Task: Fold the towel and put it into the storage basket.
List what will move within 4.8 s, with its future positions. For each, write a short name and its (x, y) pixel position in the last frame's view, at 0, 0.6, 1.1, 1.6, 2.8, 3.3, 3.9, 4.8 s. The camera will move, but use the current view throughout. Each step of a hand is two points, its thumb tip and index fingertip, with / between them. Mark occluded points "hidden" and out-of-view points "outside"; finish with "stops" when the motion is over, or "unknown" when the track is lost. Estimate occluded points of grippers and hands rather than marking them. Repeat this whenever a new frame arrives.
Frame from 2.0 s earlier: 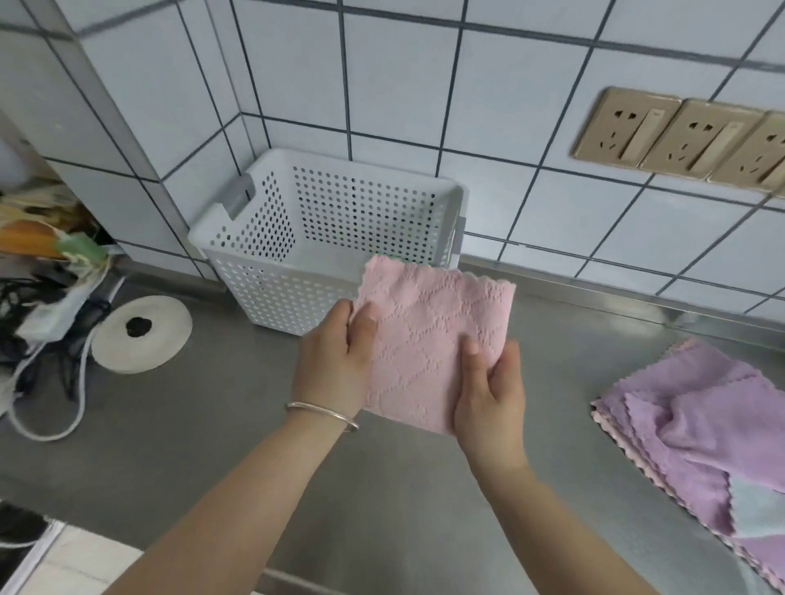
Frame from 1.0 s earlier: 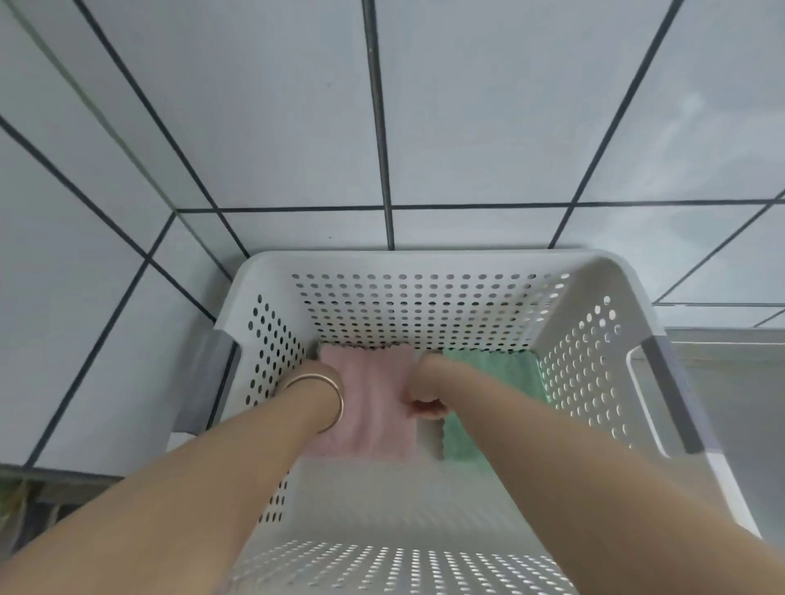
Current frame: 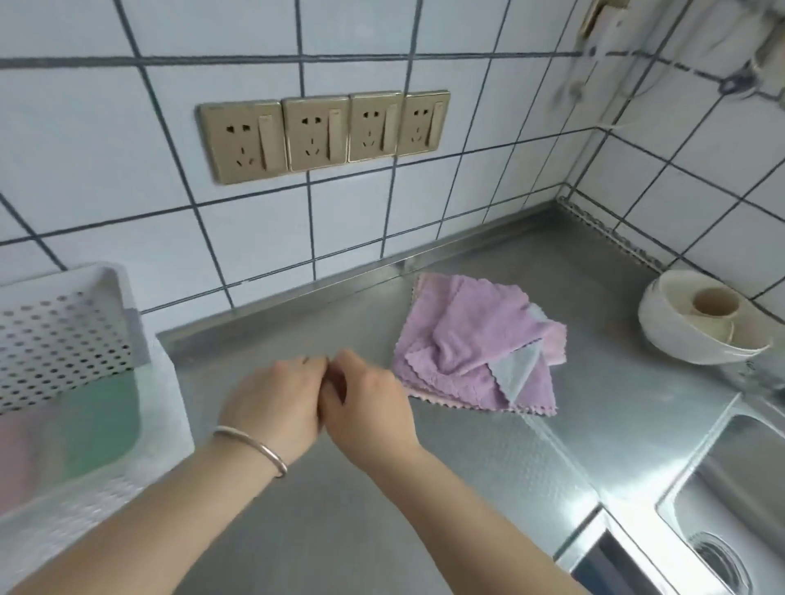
purple and gray towel: (481, 329) (493, 328) (503, 325) (509, 311) (364, 527) (361, 528) (359, 526) (361, 519)
left hand: (316, 384)/(323, 374) (508, 451)/(502, 417) (478, 374)/(481, 366) (458, 288)/(468, 282) outside (227, 527)/(231, 535) (217, 506)/(213, 512) outside
right hand: (326, 376)/(331, 385) (524, 423)/(506, 409) (567, 355)/(568, 354) (581, 276)/(587, 275) (485, 584)/(460, 562) (424, 422)/(419, 413) (420, 417)/(425, 418) outside/(404, 581)

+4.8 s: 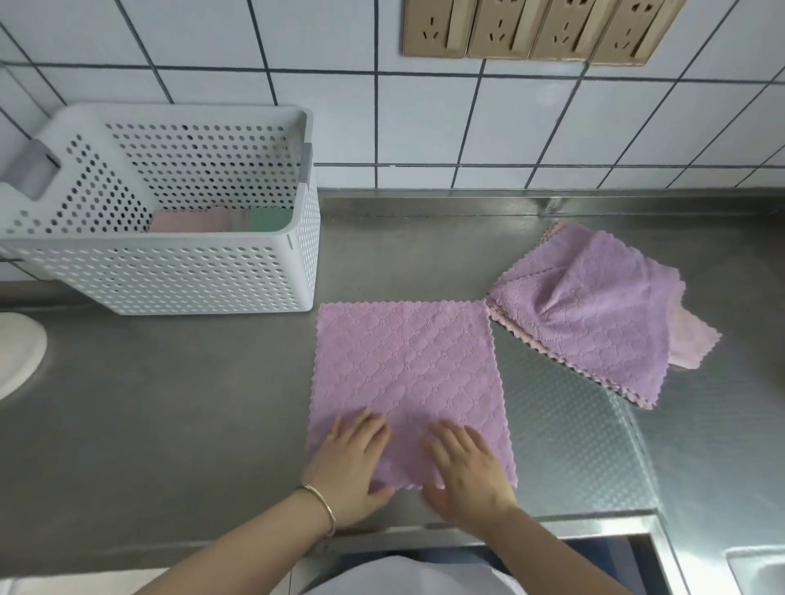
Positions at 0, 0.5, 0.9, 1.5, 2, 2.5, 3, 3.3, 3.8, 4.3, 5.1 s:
purple and gray towel: (408, 386) (409, 385) (409, 408) (408, 418) (410, 412) (410, 410) (407, 411) (408, 412) (375, 396) (353, 411) (356, 411)
left hand: (389, 490)/(377, 445) (321, 470)/(357, 456) (320, 464)/(326, 477) (323, 390)/(323, 387) (328, 373)/(309, 373) (330, 372)/(308, 373) (439, 452)/(433, 390) (446, 446)/(433, 388) (365, 375)/(371, 388) (321, 389)/(311, 387) (315, 382)/(313, 390)
right hand: (424, 493)/(422, 446) (485, 493)/(455, 450) (491, 454)/(506, 479) (491, 390)/(494, 401) (493, 382)/(496, 395) (498, 371)/(515, 385) (496, 437)/(507, 433) (498, 438)/(498, 442) (377, 454)/(368, 431) (385, 491)/(358, 416) (383, 492)/(361, 422)

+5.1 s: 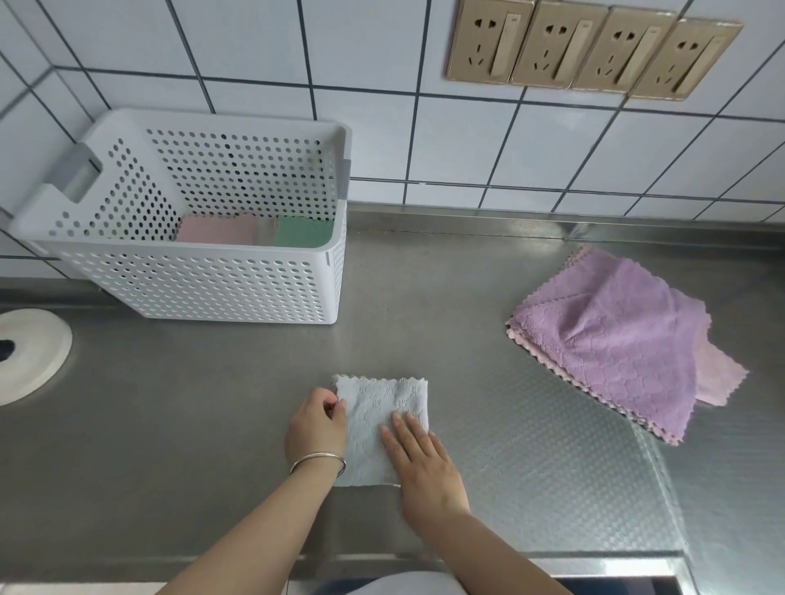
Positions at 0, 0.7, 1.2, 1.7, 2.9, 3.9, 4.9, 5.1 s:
purple and gray towel: (378, 429) (376, 427) (380, 423) (390, 425) (364, 421) (201, 205) (221, 228) (221, 228)
left hand: (338, 398)/(336, 406) (335, 397)/(333, 404) (346, 398)/(339, 389) (382, 438)/(375, 391) (342, 414)/(350, 417) (171, 192)/(171, 194) (293, 145)/(290, 147) (414, 180)/(414, 190)
right hand: (402, 515)/(382, 441) (393, 493)/(390, 450) (389, 424)/(389, 425) (395, 435)/(417, 405) (406, 388)/(405, 403) (251, 210)/(256, 217) (298, 158)/(297, 169) (416, 206)/(411, 211)

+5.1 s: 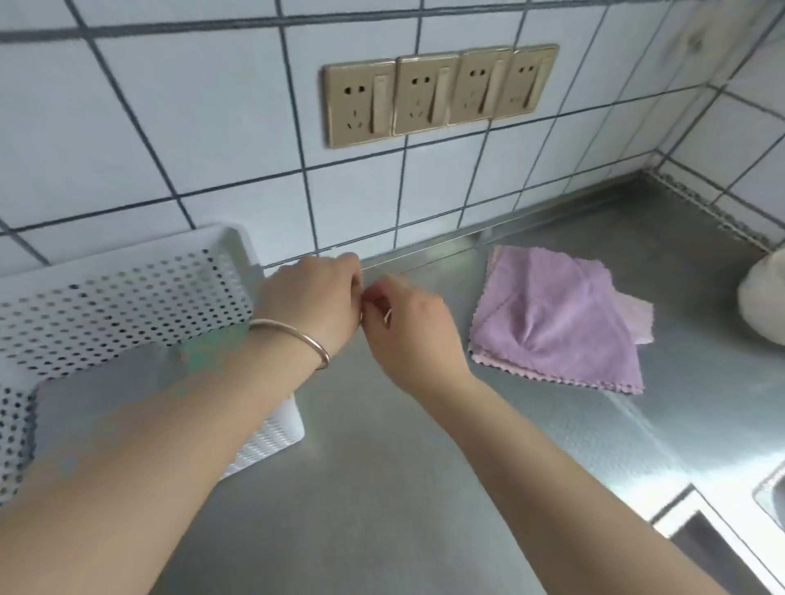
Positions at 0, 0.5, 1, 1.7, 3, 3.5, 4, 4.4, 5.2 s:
purple and gray towel: (556, 317) (556, 317) (539, 321) (557, 294) (435, 448) (443, 472) (437, 474) (444, 471) (438, 456)
left hand: (357, 273)/(358, 280) (536, 345)/(535, 345) (520, 390)/(524, 368) (530, 304)/(524, 304) (405, 566)/(414, 545) (341, 443)/(333, 448) (325, 443)/(325, 453) (389, 473)/(389, 473) (418, 583)/(423, 570)
right hand: (371, 301)/(365, 306) (590, 358)/(575, 358) (576, 375)/(576, 381) (601, 312)/(620, 316) (538, 474)/(518, 485) (513, 394)/(504, 384) (492, 382)/(492, 392) (491, 446)/(486, 443) (545, 483)/(525, 488)

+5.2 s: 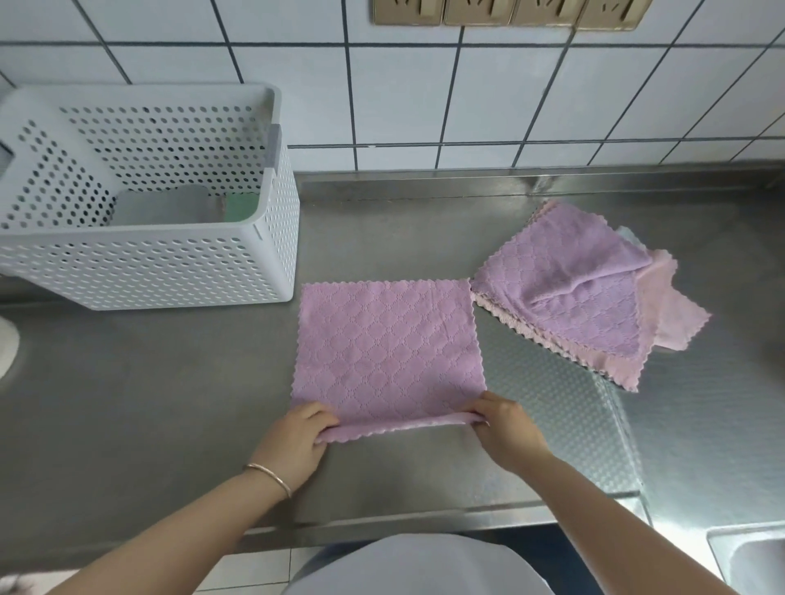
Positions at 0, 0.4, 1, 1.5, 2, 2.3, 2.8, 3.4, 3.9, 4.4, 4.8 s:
purple and gray towel: (388, 356) (394, 411) (394, 380) (394, 377) (402, 377) (393, 377) (392, 377) (369, 352) (340, 375) (337, 381) (342, 375)
left hand: (325, 435)/(337, 432) (316, 462)/(286, 452) (313, 346)/(310, 350) (309, 341)/(297, 357) (342, 349)/(321, 328) (398, 407)/(385, 369) (404, 418)/(385, 373) (386, 327)/(385, 351) (305, 349)/(308, 356) (295, 360)/(284, 360) (345, 378)/(332, 355)
right hand: (476, 417)/(456, 415) (483, 455)/(504, 455) (468, 342)/(475, 356) (468, 337)/(483, 347) (470, 336)/(493, 340) (471, 384)/(489, 380) (473, 395)/(484, 394) (389, 385)/(387, 381) (382, 434)/(362, 358) (367, 429)/(356, 378) (356, 397)/(365, 357)

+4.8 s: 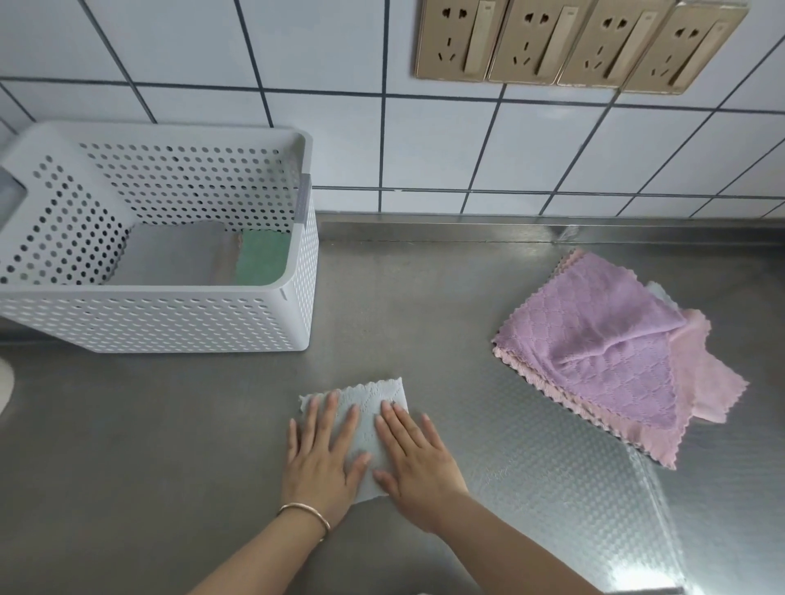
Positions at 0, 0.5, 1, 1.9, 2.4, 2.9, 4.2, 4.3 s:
purple and gray towel: (358, 436) (357, 442) (383, 423) (131, 208) (156, 247) (158, 250) hidden hidden
left hand: (362, 441)/(347, 410) (319, 440)/(295, 430) (338, 408)/(316, 418) (117, 216)/(123, 206) (118, 256)/(129, 240) (127, 241)/(132, 227) (526, 390)/(540, 385) (531, 385)/(544, 382)
right hand: (374, 464)/(383, 415) (399, 432)/(406, 401) (422, 411)/(434, 431) (206, 218)/(198, 218) (203, 248)/(221, 248) (215, 249)/(229, 249) (554, 398)/(554, 390) (566, 415)/(566, 395)

